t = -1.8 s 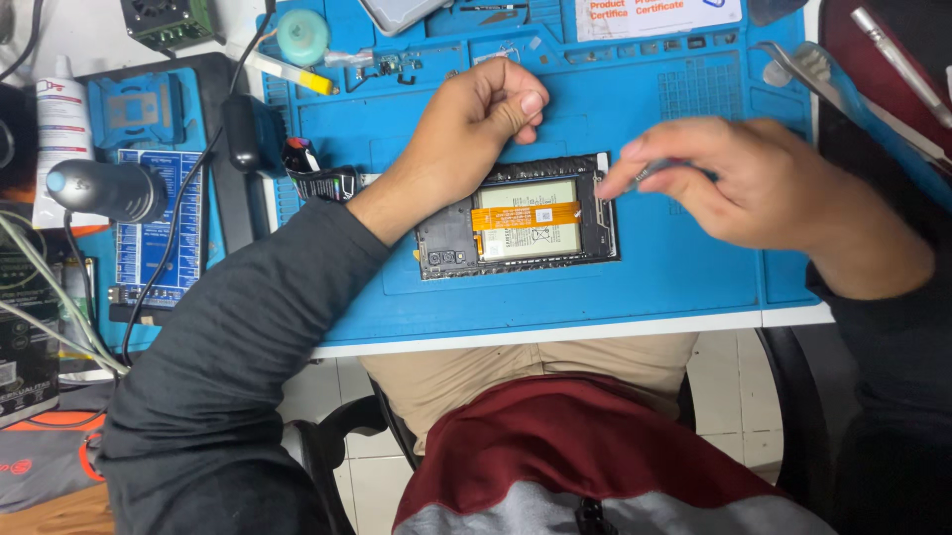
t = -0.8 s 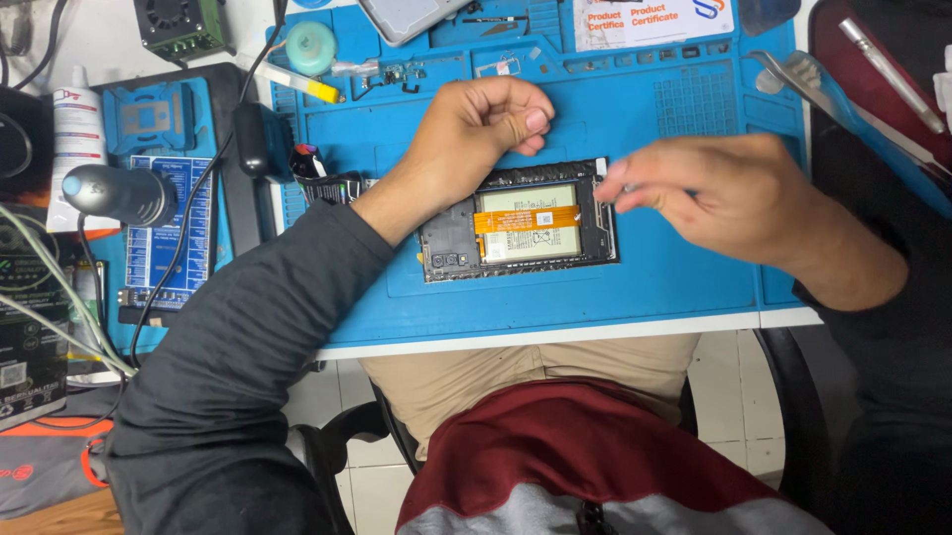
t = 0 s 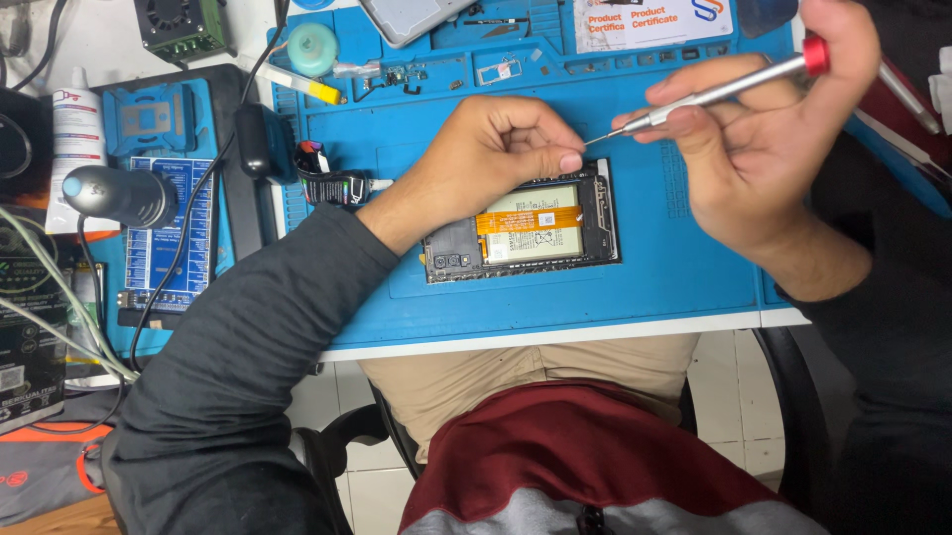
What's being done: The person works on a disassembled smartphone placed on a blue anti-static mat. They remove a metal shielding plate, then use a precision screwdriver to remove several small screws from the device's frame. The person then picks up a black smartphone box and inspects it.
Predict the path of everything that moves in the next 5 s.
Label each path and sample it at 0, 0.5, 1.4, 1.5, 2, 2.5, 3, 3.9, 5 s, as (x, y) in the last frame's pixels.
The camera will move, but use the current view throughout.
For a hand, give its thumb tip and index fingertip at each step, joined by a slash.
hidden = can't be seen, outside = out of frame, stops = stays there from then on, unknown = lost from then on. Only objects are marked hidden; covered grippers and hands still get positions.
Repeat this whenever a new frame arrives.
silver precision screwdriver with red cap: (711, 97) (708, 104) (701, 120) (701, 120) (705, 112) (707, 132) (658, 189) (622, 211) (603, 222)
left hand: (572, 165)/(575, 157) (577, 172)/(567, 159) (579, 170)/(565, 157) (579, 170)/(565, 157) (583, 170)/(569, 159) (544, 116)/(548, 107) (526, 102)/(520, 97) (530, 113)/(535, 89) (527, 120)/(530, 91)
right hand: (668, 104)/(785, 23) (664, 115)/(775, 34) (656, 134)/(752, 60) (658, 135)/(750, 64) (657, 119)/(766, 59) (677, 149)/(791, 66) (634, 214)/(661, 148) (659, 212)/(637, 211) (614, 222)/(607, 218)

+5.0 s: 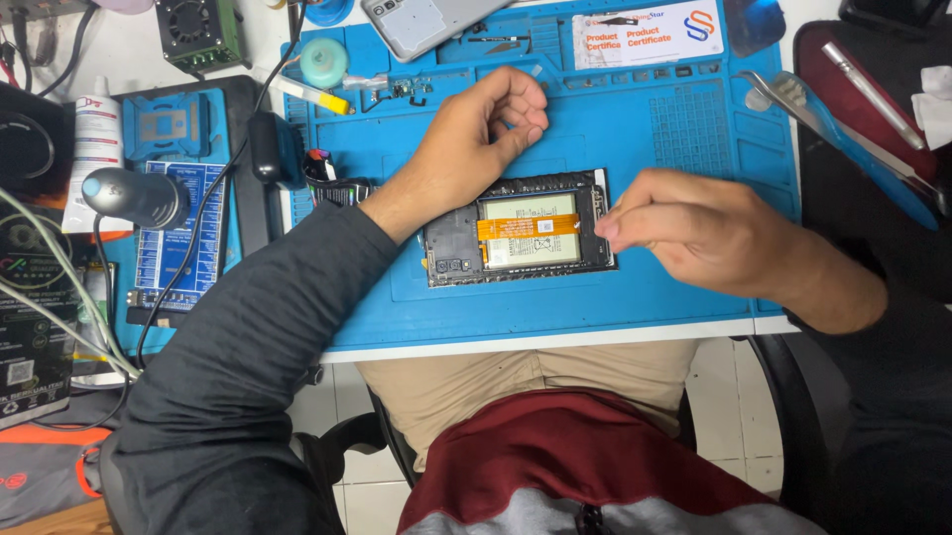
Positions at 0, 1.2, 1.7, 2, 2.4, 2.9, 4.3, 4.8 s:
silver precision screwdriver with red cap: (610, 229) (713, 137) (708, 141) (709, 134) (711, 137) (705, 133) (612, 162) (616, 146)
left hand: (537, 136)/(540, 109) (581, 163)/(581, 133) (586, 161)/(581, 135) (586, 156)/(587, 133) (586, 155)/(587, 128) (578, 134)/(579, 110) (561, 142)/(565, 123) (556, 157)/(569, 125)
right hand: (620, 230)/(614, 224) (674, 145)/(776, 84) (666, 144)/(756, 100) (666, 139)/(760, 89) (667, 143)/(758, 96) (671, 145)/(770, 81) (607, 166)/(602, 133) (596, 166)/(605, 106)

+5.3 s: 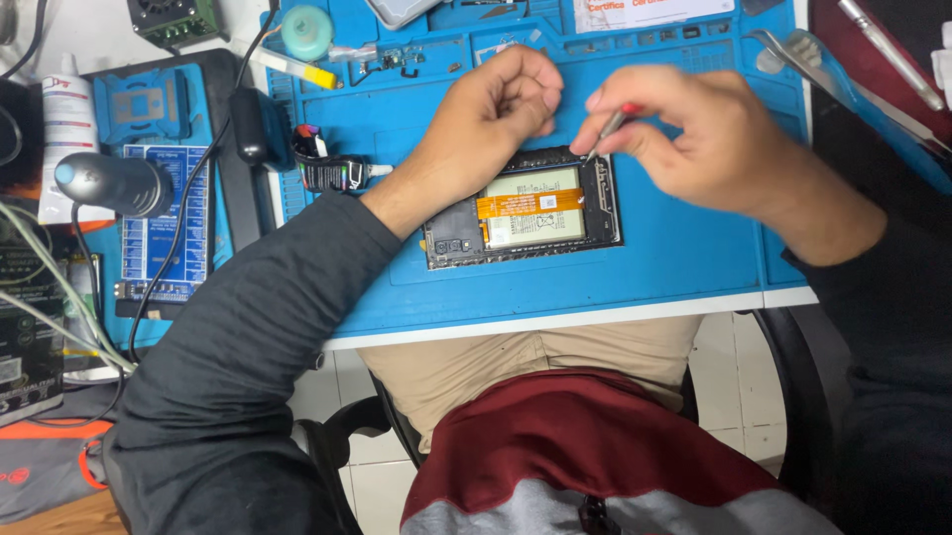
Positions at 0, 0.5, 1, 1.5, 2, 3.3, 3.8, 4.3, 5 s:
silver precision screwdriver with red cap: (610, 128) (624, 92) (692, 61) (700, 65) (690, 76) hidden (609, 227) hidden hidden
left hand: (549, 109)/(555, 93) (553, 137)/(559, 93) (568, 130)/(567, 89) (562, 119)/(562, 87) (574, 139)/(568, 96) (564, 159)/(596, 131) unknown
right hand: (601, 130)/(586, 98) (605, 119)/(632, 33) (662, 70)/outside (664, 69)/outside (648, 90)/(747, 16) (639, 229)/(605, 234) (625, 263)/(606, 238) (611, 248)/(598, 226) (603, 232)/(580, 233)

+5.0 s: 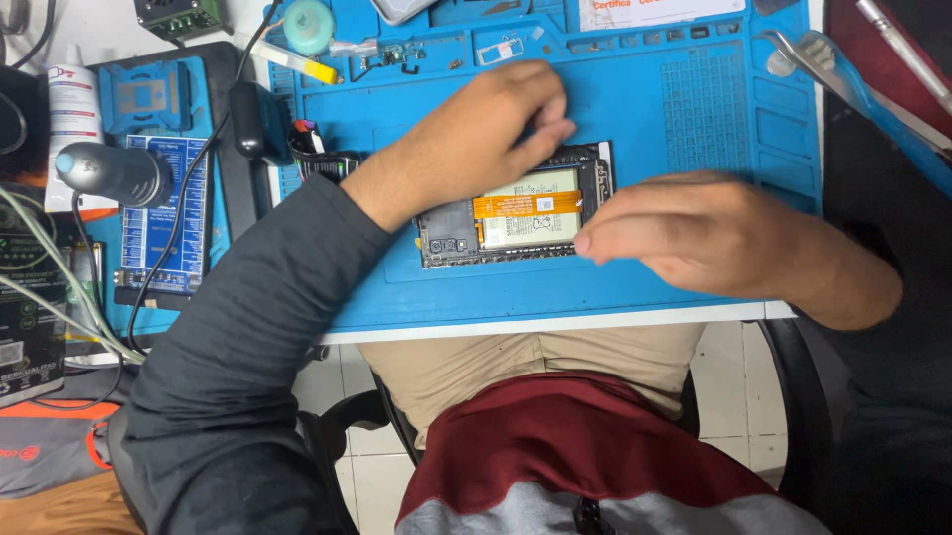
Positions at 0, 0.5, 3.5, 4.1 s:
black glue tube with white nozzle: (327, 166) (327, 166) (314, 137) (333, 131)
left hand: (569, 134)/(544, 123) (598, 183)/(601, 174) (515, 26)/(519, 18) (555, 94)/(545, 84)
right hand: (613, 245)/(590, 246) (687, 118)/(799, 38) (611, 262)/(602, 235) (611, 267)/(602, 244)

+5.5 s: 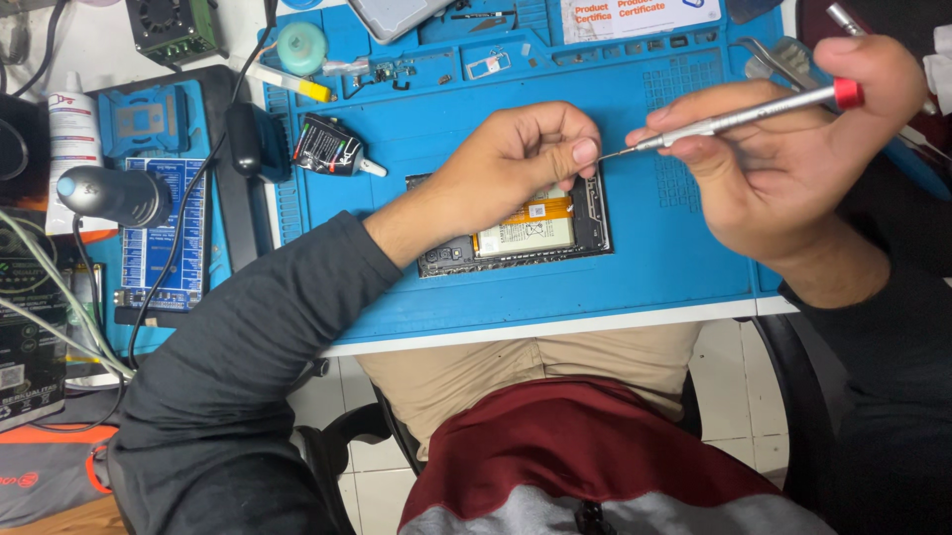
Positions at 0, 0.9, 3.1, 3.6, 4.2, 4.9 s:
silver precision screwdriver with red cap: (729, 120) (726, 116) (644, 129) (635, 122) (640, 127) (690, 88)
right hand: (673, 136)/(796, 66) (667, 123)/(795, 49) (623, 130)/(645, 89) (618, 146)/(625, 90) (619, 145)/(632, 96) (661, 99)/(741, 17)

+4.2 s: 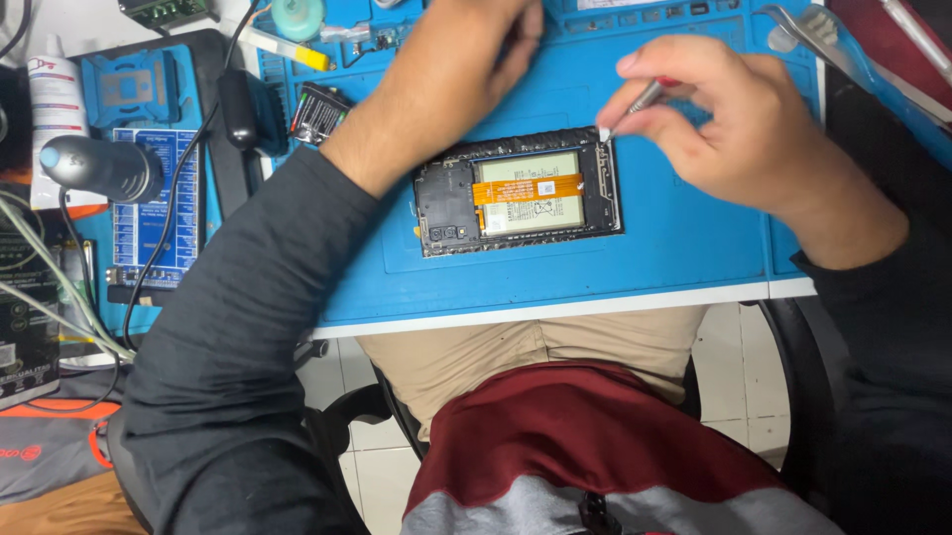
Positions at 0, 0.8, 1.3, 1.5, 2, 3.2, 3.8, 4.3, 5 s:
silver precision screwdriver with red cap: (644, 100) (698, 57) (699, 68) (710, 65) (709, 69) (649, 131) (622, 172) (611, 176) (610, 170)
left hand: (531, 58)/(529, 38) (578, 134)/(592, 96) (602, 155)/(601, 101) (603, 152)/(598, 98) (604, 148)/(601, 98) (587, 174)/(615, 138) (560, 113)/(571, 105) (523, 171)/(535, 89) (522, 247)/(548, 131)
right hand: (622, 119)/(637, 66) (667, 71)/outside (666, 77)/outside (669, 76)/outside (668, 85)/outside (623, 153)/(657, 72) (631, 163)/(616, 155) (596, 194)/(616, 146) (611, 178)/(613, 154)

